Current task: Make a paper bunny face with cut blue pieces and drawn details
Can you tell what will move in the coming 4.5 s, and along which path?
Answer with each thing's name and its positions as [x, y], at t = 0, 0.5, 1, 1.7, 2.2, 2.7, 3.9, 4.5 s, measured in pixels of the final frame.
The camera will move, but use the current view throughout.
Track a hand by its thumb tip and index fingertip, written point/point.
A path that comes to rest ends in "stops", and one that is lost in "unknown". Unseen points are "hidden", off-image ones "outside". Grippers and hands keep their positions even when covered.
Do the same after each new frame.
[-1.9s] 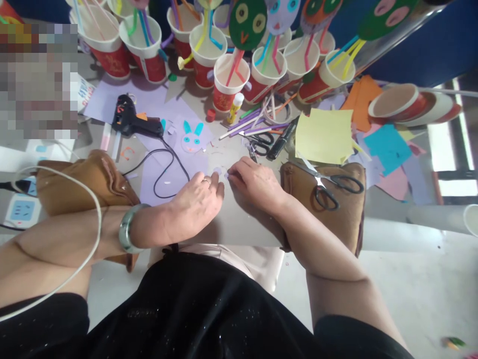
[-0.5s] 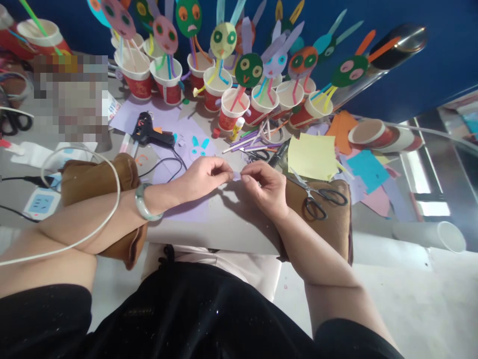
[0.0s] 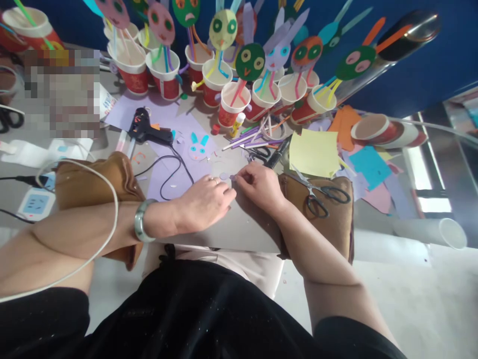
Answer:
yellow paper sheets: [314, 153] [314, 153] [314, 153] [314, 153] [314, 153] [314, 153] [324, 142] [315, 146]
left hand: [226, 200]/[225, 200] [224, 218]/[226, 194] [226, 217]/[226, 194] [226, 213]/[229, 193] [226, 212]/[228, 193] [225, 211]/[228, 193] stops
right hand: [238, 176]/[239, 181] [237, 175]/[238, 180] [237, 176]/[238, 180] [283, 149]/[284, 155] [262, 186]/[265, 184] [341, 179]/[341, 175] [358, 155]/[369, 152] [381, 154]/[394, 154]

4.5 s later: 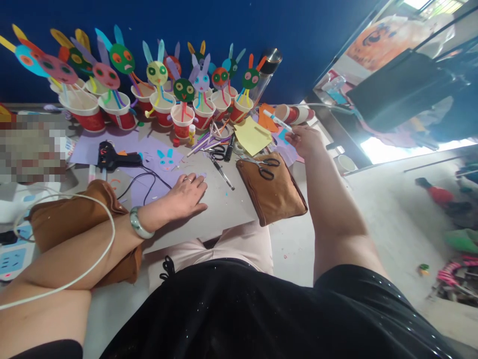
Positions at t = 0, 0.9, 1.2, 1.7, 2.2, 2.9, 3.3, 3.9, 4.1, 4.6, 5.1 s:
white acrylic marker with blue tip: [278, 122] [240, 174] [241, 174] [303, 152] [278, 160] [231, 166] [217, 180] [216, 189] [217, 188] stops
white marker cap: [267, 114] [210, 185] [212, 187] [212, 195] [210, 188] [190, 186] [179, 185] stops
small purple paper circle: [195, 175] [195, 175] [195, 175] [195, 175] [195, 175] [195, 175] [195, 175] [197, 179] [198, 181] [198, 181] [202, 182]
left hand: [204, 203]/[203, 190] [217, 185]/[211, 187] [223, 187]/[209, 196] [219, 194]/[208, 210] [204, 195]/[203, 194] [196, 186]/[197, 183] [208, 206]/[204, 188] [212, 213]/[207, 190] [212, 218]/[206, 198] stops
right hand: [290, 129]/[295, 127] [230, 170]/[229, 175] [230, 170]/[229, 178] [293, 149]/[292, 160] [280, 141]/[273, 159] [223, 157]/[221, 164] [211, 185]/[201, 173] [214, 195]/[200, 184] [213, 196]/[201, 184] [214, 190]/[202, 181] [216, 191]/[204, 184]

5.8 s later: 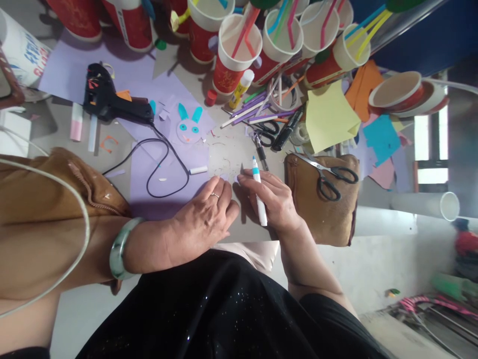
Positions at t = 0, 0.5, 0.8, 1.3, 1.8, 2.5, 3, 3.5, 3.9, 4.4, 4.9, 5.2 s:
white acrylic marker with blue tip: [259, 192] [257, 193] [258, 190] [287, 199] [264, 200] [257, 200] [256, 199] [255, 198] [256, 198] stops
left hand: [227, 225]/[225, 201] [227, 223]/[226, 199] [228, 223]/[230, 196] [221, 219]/[221, 205] [220, 216]/[228, 199] stops
right hand: [249, 191]/[237, 181] [248, 191]/[237, 183] [249, 189]/[236, 180] [270, 190]/[264, 172] [242, 190]/[245, 187] [238, 189]/[239, 190] [237, 188]/[239, 190] [237, 188]/[239, 189] [238, 187]/[241, 189] stops

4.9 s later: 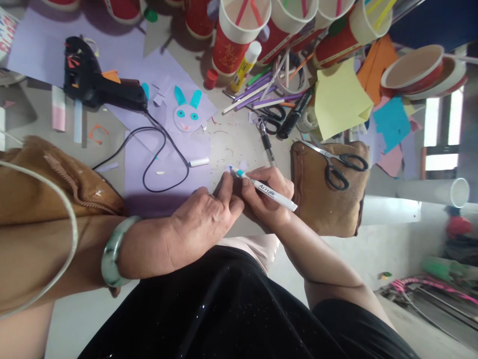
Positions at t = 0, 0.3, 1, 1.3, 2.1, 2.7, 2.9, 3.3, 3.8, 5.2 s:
left hand: [221, 212]/[233, 191] [221, 210]/[232, 192] [220, 215]/[232, 193] [221, 220]/[232, 195] [222, 210]/[229, 196] [223, 209]/[231, 192] [222, 208]/[228, 194] [221, 209]/[226, 197] stops
right hand: [244, 178]/[248, 179] [246, 178]/[250, 180] [248, 180]/[252, 184] [248, 180]/[251, 184] [248, 175]/[249, 176] [244, 175]/[244, 175] [245, 176]/[246, 176] [248, 177]/[249, 179] [250, 177]/[251, 180] [254, 175]/[253, 164]

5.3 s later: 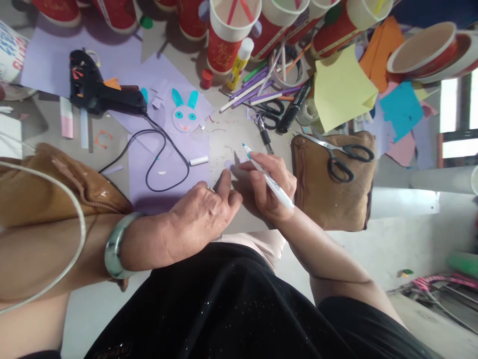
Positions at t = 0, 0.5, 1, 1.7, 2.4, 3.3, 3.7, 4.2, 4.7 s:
white acrylic marker with blue tip: [269, 177] [260, 179] [276, 181] [265, 186] [262, 186] [265, 187] [266, 187] [268, 188] [267, 190]
right hand: [250, 172]/[246, 157] [241, 174]/[235, 158] [257, 176]/[260, 166] [244, 179]/[248, 178] [242, 177]/[246, 178] [244, 177]/[249, 179] [246, 176]/[250, 178] [248, 178]/[251, 180] [245, 180]/[249, 183]

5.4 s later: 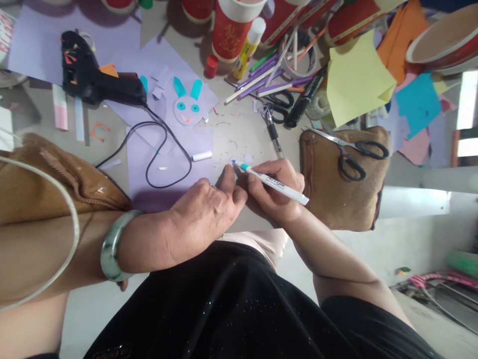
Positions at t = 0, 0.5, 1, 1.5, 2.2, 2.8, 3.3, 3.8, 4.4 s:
white acrylic marker with blue tip: [273, 183] [271, 183] [273, 184] [275, 186] [297, 182] [296, 175] [291, 179] [287, 181] [285, 181]
right hand: [249, 174]/[253, 174] [248, 174]/[251, 174] [251, 176]/[253, 177] [252, 176]/[256, 178] [271, 169]/[276, 166] [270, 164]/[275, 162] [264, 167]/[270, 172] [261, 170]/[267, 173] [259, 170]/[266, 172]

